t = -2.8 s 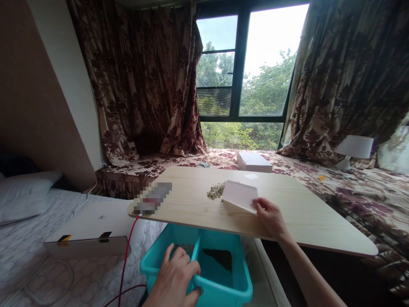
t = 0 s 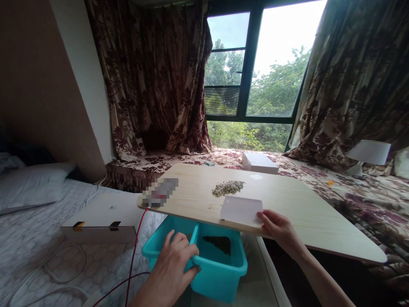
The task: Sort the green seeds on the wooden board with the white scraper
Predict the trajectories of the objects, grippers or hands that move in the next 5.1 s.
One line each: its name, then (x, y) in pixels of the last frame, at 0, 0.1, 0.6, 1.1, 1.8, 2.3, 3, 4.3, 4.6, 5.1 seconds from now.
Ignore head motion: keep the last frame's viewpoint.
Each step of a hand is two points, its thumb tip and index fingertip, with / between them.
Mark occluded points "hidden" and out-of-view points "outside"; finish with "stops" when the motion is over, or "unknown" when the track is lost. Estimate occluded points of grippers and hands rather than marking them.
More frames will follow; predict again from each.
white plastic scraper: (242, 211) (241, 208) (229, 199) (243, 200) (256, 191) (253, 192) (258, 190) (256, 190) stops
teal two-compartment bin: (195, 256) (195, 255) (188, 252) (197, 260) (221, 269) (222, 264) stops
left hand: (193, 263)/(198, 264) (193, 263)/(197, 263) (186, 259)/(190, 261) (196, 267)/(199, 268) (221, 302)/(222, 288) (218, 283)/(220, 285) (228, 303)/(223, 289) (223, 303)/(223, 289) stops
right hand: (257, 212)/(256, 217) (257, 210)/(256, 215) (243, 203)/(241, 207) (257, 206)/(257, 208) (270, 197)/(265, 196) (267, 197)/(262, 197) (272, 197)/(268, 198) (270, 195)/(266, 195) stops

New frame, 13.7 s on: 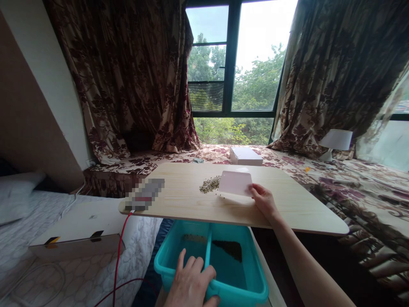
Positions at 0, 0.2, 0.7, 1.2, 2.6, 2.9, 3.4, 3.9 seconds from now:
white plastic scraper: (235, 183) (233, 183) (232, 186) (229, 190) (233, 181) stops
teal two-compartment bin: (210, 259) (209, 258) (203, 257) (201, 255) (204, 256) stops
left hand: (212, 293)/(212, 282) (209, 290)/(210, 281) (199, 278)/(204, 274) (197, 275)/(202, 272) (203, 285)/(205, 276) stops
right hand: (249, 186)/(245, 186) (246, 187)/(243, 187) (245, 189)/(242, 189) (243, 193)/(241, 194) (246, 185)/(242, 186) stops

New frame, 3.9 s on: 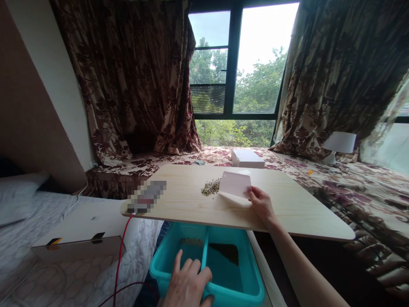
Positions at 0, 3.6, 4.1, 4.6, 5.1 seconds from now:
white plastic scraper: (235, 185) (231, 187) (231, 189) (231, 189) (226, 194)
teal two-compartment bin: (207, 263) hidden hidden (191, 251) (190, 251)
right hand: (247, 188)/(244, 189) (244, 190)/(241, 190) (244, 191)/(241, 190) (244, 192)/(240, 191) (241, 196)/(238, 197)

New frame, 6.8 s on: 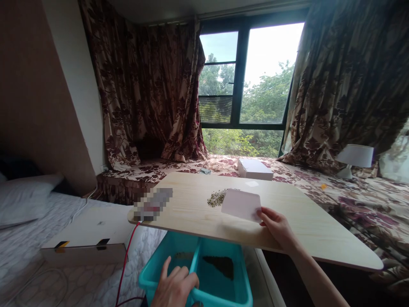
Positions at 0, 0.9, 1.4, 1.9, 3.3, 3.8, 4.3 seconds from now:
white plastic scraper: (241, 205) (249, 194) (248, 197) stops
teal two-compartment bin: (196, 270) (214, 274) (213, 274) (214, 275) hidden (214, 275) hidden
left hand: (187, 300)/(195, 292) (205, 288)/(212, 297) (210, 296)/(209, 301) (209, 298)/(209, 303) unknown
right hand: (257, 211)/(253, 209) (262, 202)/(258, 200) (261, 203)/(256, 203) stops

